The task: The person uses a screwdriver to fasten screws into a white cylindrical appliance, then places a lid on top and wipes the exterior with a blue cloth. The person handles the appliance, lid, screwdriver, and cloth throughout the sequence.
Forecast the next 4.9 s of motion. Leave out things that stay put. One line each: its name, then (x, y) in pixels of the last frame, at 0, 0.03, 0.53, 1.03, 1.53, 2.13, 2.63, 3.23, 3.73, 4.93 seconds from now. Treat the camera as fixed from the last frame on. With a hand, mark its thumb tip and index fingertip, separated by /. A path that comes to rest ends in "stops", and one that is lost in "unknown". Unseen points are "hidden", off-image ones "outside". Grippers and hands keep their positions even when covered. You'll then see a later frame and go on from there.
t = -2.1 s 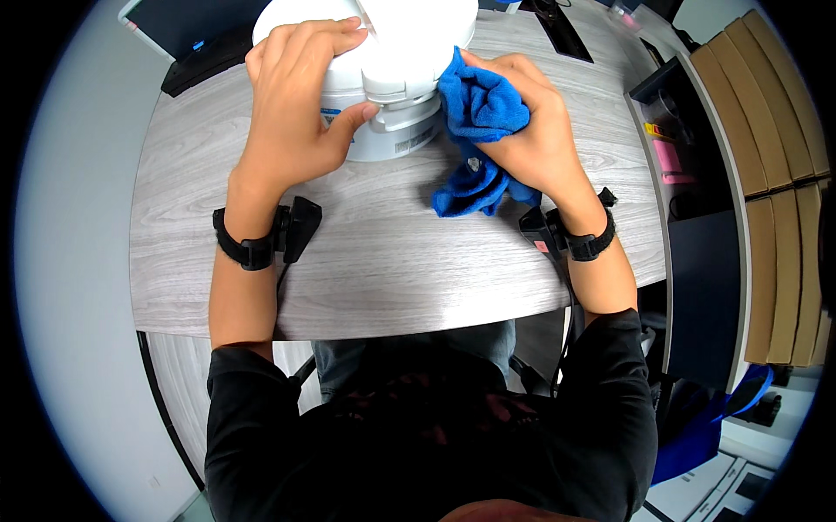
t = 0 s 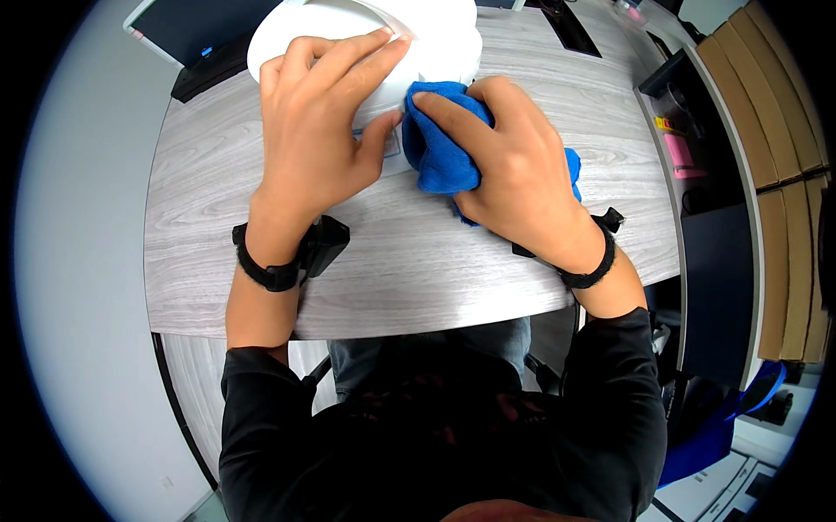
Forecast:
blue cloth: (444, 141) (444, 142) (443, 161) (441, 160) (435, 156) (445, 143) (442, 147) (443, 147) (455, 143) (461, 123)
left hand: (383, 115)/(413, 48) (383, 113)/(413, 47) (395, 95)/(413, 42) (393, 99)/(413, 42) (385, 91)/(396, 42) (378, 85)/(387, 43) (378, 85)/(388, 43) (386, 85)/(393, 42) (377, 85)/(384, 43) (405, 105)/(373, 50)
right hand: (455, 148)/(426, 104) (456, 149)/(426, 105) (457, 168)/(434, 126) (455, 161)/(435, 131) (451, 157)/(428, 133) (459, 157)/(428, 105) (454, 158)/(424, 111) (454, 157)/(423, 113) (463, 151)/(435, 111) (461, 138)/(433, 72)

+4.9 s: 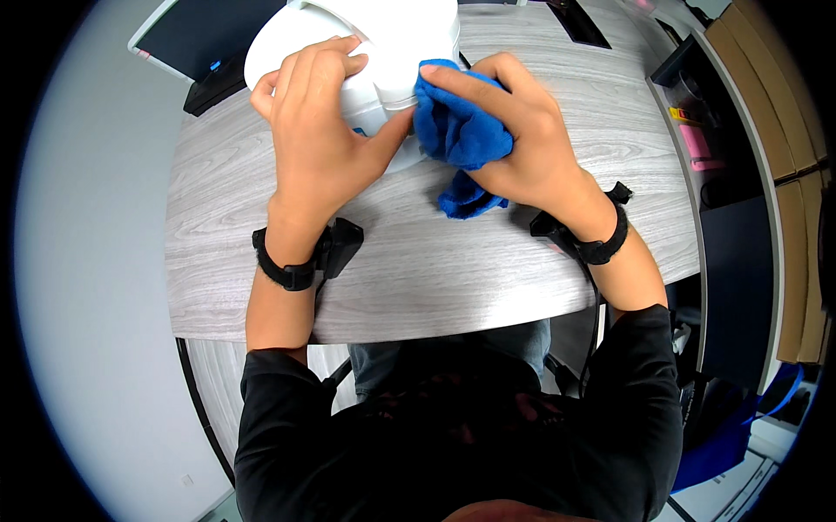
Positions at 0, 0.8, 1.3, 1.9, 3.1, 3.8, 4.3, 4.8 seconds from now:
blue cloth: (461, 128) (442, 129) (474, 103) (483, 87) (440, 117) (478, 96) (480, 103) (474, 124)
left hand: (405, 113)/(366, 62) (381, 116)/(348, 76) (380, 121)/(345, 78) (384, 119)/(350, 74) (379, 115)/(353, 71) (375, 121)/(340, 78) (373, 121)/(338, 77) (362, 116)/(332, 76)
right hand: (464, 142)/(426, 80) (443, 153)/(398, 91) (477, 120)/(430, 65) (478, 105)/(444, 37) (457, 134)/(400, 75) (480, 107)/(435, 45) (490, 120)/(443, 66) (496, 137)/(448, 89)

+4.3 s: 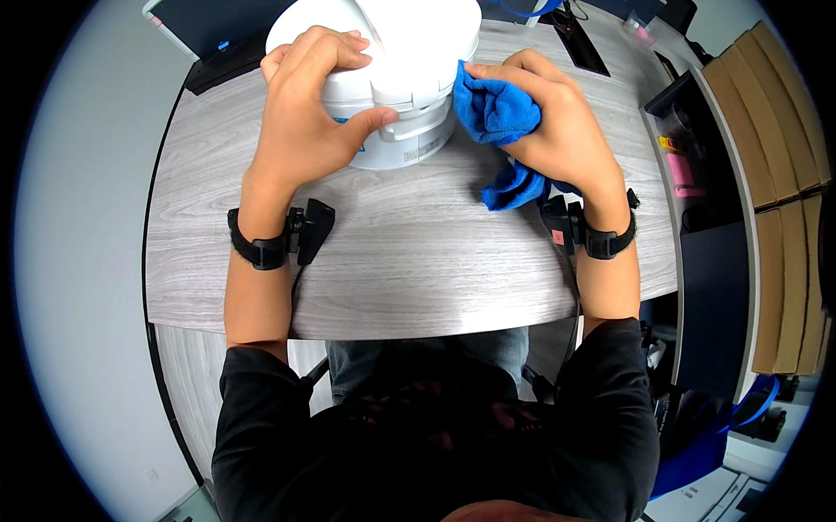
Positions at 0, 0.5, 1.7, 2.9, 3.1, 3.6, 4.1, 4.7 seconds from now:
blue cloth: (496, 114) (486, 132) (450, 148) (416, 166) (429, 166) (438, 163) (426, 162) (453, 155)
left hand: (392, 116)/(369, 66) (380, 110)/(361, 65) (381, 104)/(367, 60) stops
right hand: (502, 131)/(468, 74) (504, 147)/(466, 96) (463, 159)/(427, 120) (435, 169)/(397, 135) (449, 174)/(408, 135) (459, 169)/(417, 135) (444, 169)/(409, 131) (476, 155)/(435, 123)

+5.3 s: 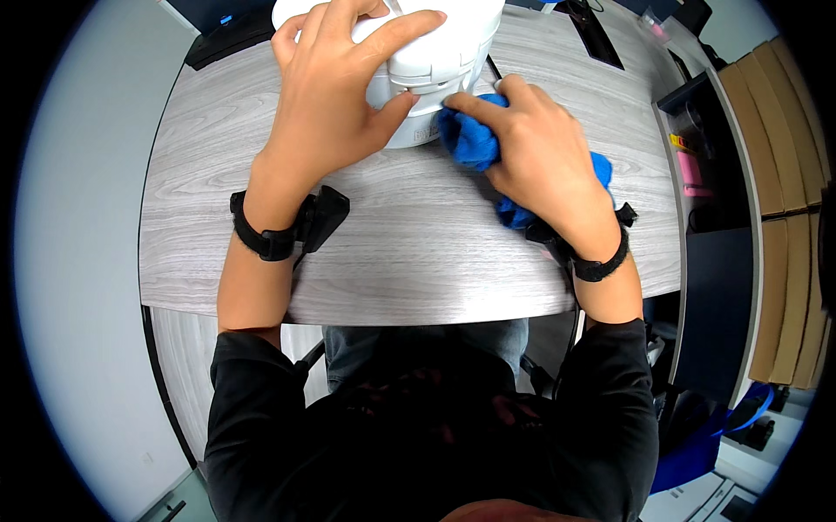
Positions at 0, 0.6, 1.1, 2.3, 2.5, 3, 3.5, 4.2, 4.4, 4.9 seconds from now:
blue cloth: (470, 137) (469, 135) (478, 131) (465, 135) (454, 141) (443, 153) (445, 150) (452, 129) (447, 131) (459, 123)
left hand: (400, 92)/(450, 25) (399, 91)/(455, 25) (400, 93)/(451, 26) (377, 100)/(449, 27) stops
right hand: (495, 138)/(454, 103) (491, 137)/(460, 101) (500, 144)/(468, 95) (485, 145)/(458, 98) (473, 155)/(445, 108) (444, 162)/(418, 100) (463, 164)/(424, 108) (457, 134)/(445, 94) (458, 140)/(445, 97) (472, 131)/(448, 92)

